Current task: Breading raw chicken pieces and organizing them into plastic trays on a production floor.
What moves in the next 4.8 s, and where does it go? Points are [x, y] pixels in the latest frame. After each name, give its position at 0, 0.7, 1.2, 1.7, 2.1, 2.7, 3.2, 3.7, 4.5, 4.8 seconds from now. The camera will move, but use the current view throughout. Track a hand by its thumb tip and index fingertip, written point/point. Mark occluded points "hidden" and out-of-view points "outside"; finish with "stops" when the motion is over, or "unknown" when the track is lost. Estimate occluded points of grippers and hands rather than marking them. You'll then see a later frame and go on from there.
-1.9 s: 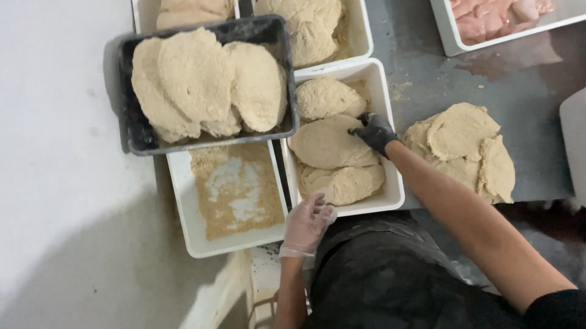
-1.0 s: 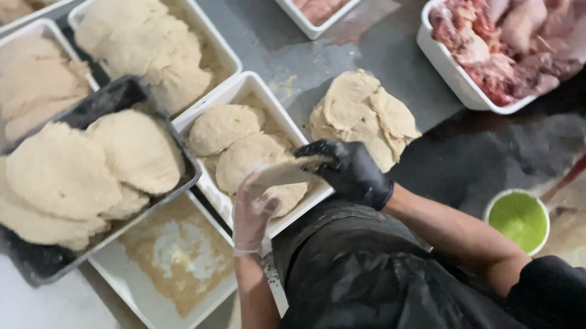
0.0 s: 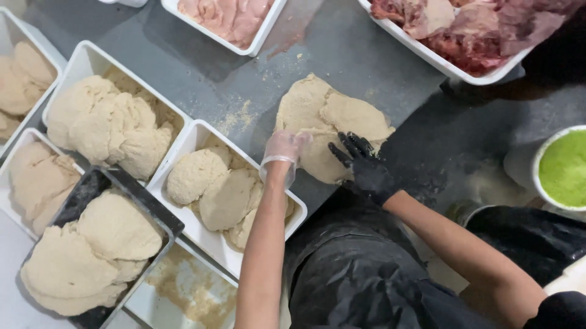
breaded chicken cutlet: [328, 155] [315, 161] stops
breaded chicken cutlet: [227, 198] [227, 198] [248, 193] [203, 224] [229, 210] [348, 153] [347, 159] [356, 144] stops
breaded chicken cutlet: hidden hidden hidden hidden hidden [225, 204] [225, 204] [228, 206] [191, 232] [174, 251]
left hand: [305, 137]/[301, 140] [205, 292]/[193, 267] [218, 313]/[202, 292] [184, 303]/[182, 284] [236, 238]/[211, 222] [341, 172]/[334, 175] [304, 190]/[293, 177] [223, 287]/[221, 273] [204, 288]/[199, 276] [182, 269]/[198, 254]
right hand: [338, 183]/[334, 145] [235, 229]/[221, 218] [225, 211]/[201, 208] [183, 225]/[188, 230] [218, 217]/[210, 199] [362, 123]/[371, 102] [326, 165]/[338, 126] [234, 192]/[232, 170] [206, 227]/[198, 211] [192, 242]/[182, 233]

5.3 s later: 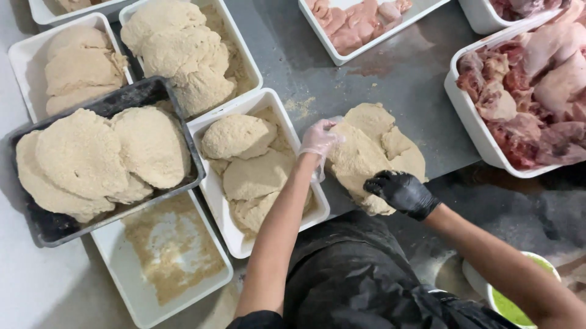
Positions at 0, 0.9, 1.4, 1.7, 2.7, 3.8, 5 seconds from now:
breaded chicken cutlet: [256, 175] [256, 175] [254, 186] [264, 177] [383, 131] [383, 139] [382, 141]
left hand: [343, 138]/[336, 123] [266, 228]/[251, 209] [225, 255]/[218, 240] [199, 261]/[196, 248] [348, 120]/[341, 116] [361, 115]/[352, 97] [208, 253]/[199, 229]
right hand: [373, 190]/[370, 186] [269, 194]/[258, 183] [213, 186]/[210, 180] [234, 181]/[226, 175] [426, 133]/[434, 119] [398, 171]/[413, 144] [268, 214]/[263, 204]

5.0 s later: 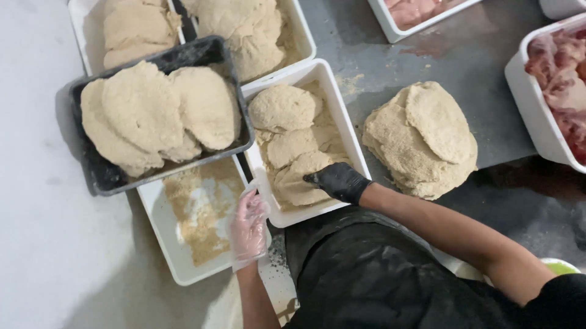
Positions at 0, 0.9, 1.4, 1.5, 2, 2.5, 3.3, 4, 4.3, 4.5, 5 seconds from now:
breaded chicken cutlet: [302, 178] [394, 133] stops
breaded chicken cutlet: hidden [319, 175] [311, 177] [310, 177] [321, 176] [366, 155] [433, 128] [441, 122] stops
breaded chicken cutlet: hidden hidden hidden hidden hidden hidden [324, 174] [315, 182] [309, 183] [317, 180] [310, 206]
left hand: [261, 215]/[254, 191] [311, 187]/[292, 167] [296, 186]/[291, 172] [298, 187]/[292, 172] [308, 193]/[302, 184] [393, 153]/[385, 160] [438, 85]/[441, 63] [306, 191]/[282, 172] [292, 191]/[282, 174] [296, 192]/[290, 177] [294, 208]/[298, 201]
right hand: [315, 187]/[310, 176] [398, 144]/[404, 114] [325, 188]/[321, 163] [324, 188]/[320, 163] [364, 178]/[358, 162] [389, 179]/[394, 141] [467, 139]/[462, 137] [330, 188]/[324, 163] [323, 181]/[317, 151] [320, 171]/[315, 147] [312, 184]/[309, 166]

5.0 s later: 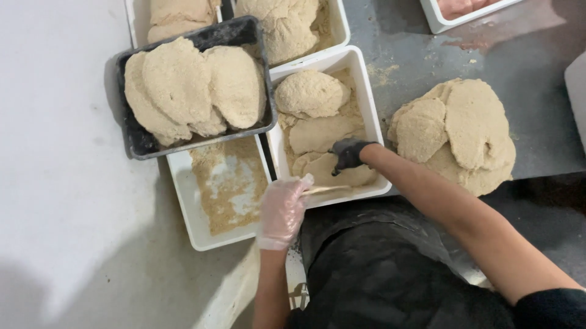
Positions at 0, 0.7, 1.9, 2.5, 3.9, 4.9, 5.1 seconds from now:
breaded chicken cutlet: [322, 190] [333, 157] [504, 147] [502, 137] [494, 152] stops
breaded chicken cutlet: [331, 169] [445, 143] [448, 166] stops
breaded chicken cutlet: [320, 133] [320, 133] [320, 133] [320, 133] [318, 136] [298, 126] [290, 134]
breaded chicken cutlet: hidden hidden hidden hidden [331, 171] [322, 172] [318, 159]
left hand: [307, 191]/[311, 185] [310, 170]/[316, 159] [509, 118]/[509, 97] [347, 158]/[340, 138] [311, 136]/[293, 136] [288, 142]/[286, 130] [275, 151]/[270, 136]
right hand: [330, 172]/[330, 154] [471, 150]/[467, 141] [514, 175]/[517, 171] [472, 151]/[487, 127] [342, 181]/[346, 152] [339, 166]/[343, 156] [344, 164]/[343, 159]

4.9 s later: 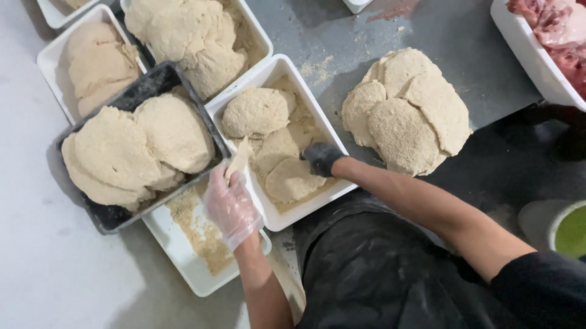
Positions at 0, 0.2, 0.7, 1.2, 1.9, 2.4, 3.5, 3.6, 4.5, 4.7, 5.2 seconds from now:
breaded chicken cutlet: [238, 159] [231, 171] [242, 181] [285, 178] [427, 115] [418, 112] [409, 147] stops
breaded chicken cutlet: [295, 179] [283, 173] [383, 105] [380, 103] [368, 113] stops
small breaded chicken cutlet: hidden hidden [308, 185] [308, 185] hidden hidden [292, 184] [292, 185] [410, 81] stops
left hand: [235, 177]/[229, 165] [224, 190]/[213, 179] [232, 195]/[229, 186] [272, 192]/[269, 184] [423, 104]/[418, 89] [383, 96]/[367, 71] [271, 206]/[258, 192] [271, 204]/[259, 190] [303, 195]/[290, 177] [300, 197]/[285, 182] [290, 215]/[274, 203]
right hand: [306, 171]/[307, 160] [302, 175]/[300, 169] [416, 77]/[399, 67] [376, 88]/[389, 59] [427, 145]/[434, 137] [399, 132]/[407, 100] [302, 177]/[300, 157] [301, 177]/[300, 162] [405, 103]/[415, 72] [393, 98]/[402, 69] [386, 112]/[391, 79]

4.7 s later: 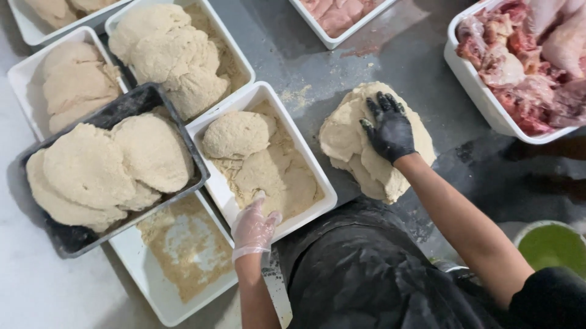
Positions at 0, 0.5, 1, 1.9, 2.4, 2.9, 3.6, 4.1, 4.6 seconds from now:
white tray of breadcrumbs: [260, 164] [260, 164] [259, 163] [269, 161] [281, 186] [304, 220] [240, 294] [145, 301] [178, 272]
left hand: [278, 212]/[263, 198] [267, 231]/[251, 219] [248, 235]/[226, 224] [178, 195]/[179, 192] [168, 196]/[180, 197] [243, 244]/[240, 253] outside [187, 321]/[192, 320] unknown
right hand: [365, 119]/[372, 94] [358, 132]/[362, 102] [308, 226]/[297, 205] [313, 187]/[321, 181] [340, 214]/[343, 207] [373, 226]/[370, 219] [272, 231]/[270, 221] [181, 275]/[177, 240] [300, 270]/[293, 257]

